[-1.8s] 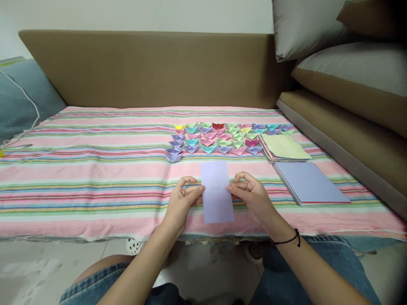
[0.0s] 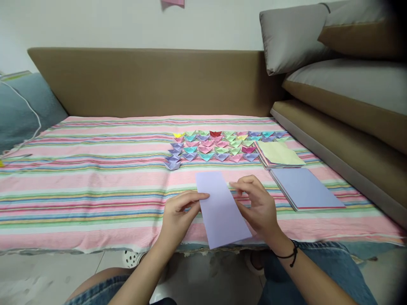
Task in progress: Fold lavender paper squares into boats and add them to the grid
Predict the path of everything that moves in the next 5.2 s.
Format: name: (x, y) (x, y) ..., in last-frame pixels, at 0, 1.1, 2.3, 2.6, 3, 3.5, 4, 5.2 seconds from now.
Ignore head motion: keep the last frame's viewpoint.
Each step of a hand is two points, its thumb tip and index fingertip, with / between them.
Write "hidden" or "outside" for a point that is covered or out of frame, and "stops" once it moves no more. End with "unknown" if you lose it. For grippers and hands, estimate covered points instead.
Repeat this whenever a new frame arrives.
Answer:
lavender folded paper: (221, 208) (213, 185) (219, 199) (220, 199) (220, 200) (220, 206) (215, 196) (219, 200)
left hand: (201, 201)/(208, 197) (210, 203)/(206, 207) (209, 205)/(208, 189) (212, 207)/(209, 187) (211, 206)/(210, 188) (214, 215)/(218, 202) (211, 207)/(210, 188) (214, 211)/(215, 192)
right hand: (232, 197)/(229, 185) (223, 200)/(223, 199) (223, 195)/(229, 182) (223, 196)/(230, 181) (223, 196)/(230, 181) (222, 200)/(229, 180) (226, 195)/(235, 178) (232, 188)/(243, 177)

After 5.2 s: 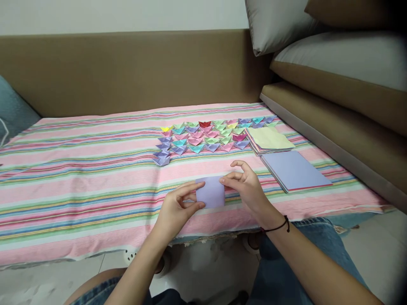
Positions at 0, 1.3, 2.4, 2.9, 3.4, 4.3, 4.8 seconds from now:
lavender folded paper: (210, 192) (202, 185) (200, 184) (202, 177) (201, 179) (202, 186) (203, 184)
left hand: (205, 204)/(205, 185) (200, 196)/(195, 178) (198, 195)/(191, 178) (189, 185)/(181, 165) (195, 190)/(180, 164) (201, 199)/(197, 178) (205, 198)/(199, 177)
right hand: (221, 179)/(232, 167) (211, 189)/(212, 201) (219, 176)/(213, 198) (216, 181)/(221, 194) (216, 183)/(220, 197) (213, 187)/(213, 194) (215, 185)/(216, 195)

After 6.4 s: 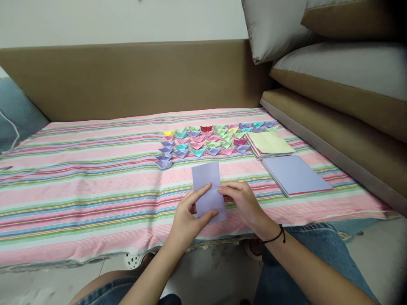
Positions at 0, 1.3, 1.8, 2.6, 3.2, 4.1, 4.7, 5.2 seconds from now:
lavender folded paper: (209, 192) (212, 204) (209, 191) (205, 183) (207, 187) (207, 183) (210, 191) (215, 196)
left hand: (217, 211)/(212, 184) (204, 202)/(203, 190) (205, 203)/(205, 200) (205, 197)/(192, 204) (209, 199)/(190, 188) (204, 196)/(195, 187) (200, 193)/(201, 188) (217, 215)/(216, 197)
right hand: (218, 188)/(222, 197) (226, 199)/(216, 199) (220, 200)/(217, 195) (214, 191)/(227, 189) (208, 199)/(218, 181) (217, 190)/(221, 184) (222, 198)/(214, 191) (220, 200)/(222, 194)

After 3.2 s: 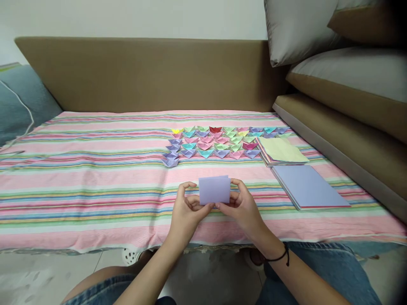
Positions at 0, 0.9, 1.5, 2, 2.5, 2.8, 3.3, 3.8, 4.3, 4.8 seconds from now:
lavender folded paper: (214, 190) (215, 186) (217, 195) (222, 200) (223, 205) (223, 206) (220, 202) (219, 200) (221, 198) (222, 196)
left hand: (216, 203)/(196, 189) (212, 199)/(202, 189) (208, 196)/(208, 190) (223, 221)/(223, 202) (213, 230)/(225, 214) (215, 231)/(223, 217) (203, 216)/(204, 219) (216, 230)/(221, 215) (224, 232)/(221, 211) (225, 231)/(221, 211)
right hand: (215, 203)/(226, 185) (226, 195)/(230, 189) (230, 203)/(222, 195) (226, 205)/(228, 198) (241, 200)/(235, 191) (225, 224)/(221, 214) (225, 214)/(226, 218) (224, 207)/(226, 214) (227, 208)/(221, 208) (228, 208)/(220, 207)

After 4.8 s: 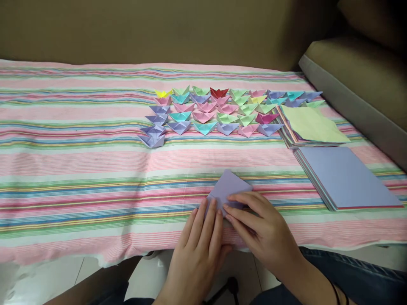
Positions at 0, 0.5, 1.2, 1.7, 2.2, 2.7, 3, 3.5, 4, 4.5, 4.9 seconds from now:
lavender folded paper: (226, 192) (226, 193) (227, 193) (227, 194) (228, 194) (226, 194) (224, 194) (223, 195) (222, 195) (220, 200) (216, 204)
left hand: (228, 240)/(223, 212) (228, 239)/(222, 212) (228, 239)/(230, 213) (228, 239)/(230, 212) (228, 239)/(231, 213) (231, 241)/(235, 216) (230, 242)/(235, 216) (234, 248)/(225, 216) (227, 247)/(230, 214) (213, 247)/(210, 223) (191, 248)/(190, 227)
right hand: (234, 213)/(223, 210) (238, 216)/(227, 216) (246, 224)/(231, 217) (247, 227)/(233, 217) (249, 214)/(229, 203) (236, 208)/(216, 207) (235, 208)/(213, 204) (235, 208)/(215, 208) (234, 207)/(218, 210) (234, 208)/(211, 206) (235, 210)/(208, 206)

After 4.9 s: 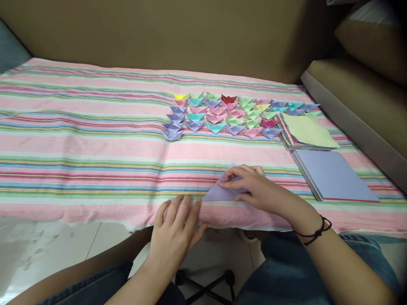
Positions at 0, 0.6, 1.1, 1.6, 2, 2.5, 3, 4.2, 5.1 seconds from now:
lavender folded paper: (223, 186) (228, 185) (239, 208) (240, 215) (242, 214) (239, 225) (234, 223) (244, 213) (259, 213)
left hand: (202, 218)/(202, 202) (206, 199)/(208, 201) (228, 189)/(217, 174) (231, 200)/(223, 180) (231, 202)/(228, 197) (232, 204)/(227, 209) (229, 204)/(227, 209) (222, 197)/(218, 204) (212, 193)/(208, 200)
right hand: (238, 194)/(216, 188) (230, 205)/(219, 189) (234, 194)/(230, 194) (233, 198)/(235, 206) (235, 199)/(233, 200) (234, 202)/(230, 209) (233, 201)/(228, 210) (249, 190)/(245, 199) (254, 195)/(253, 202)

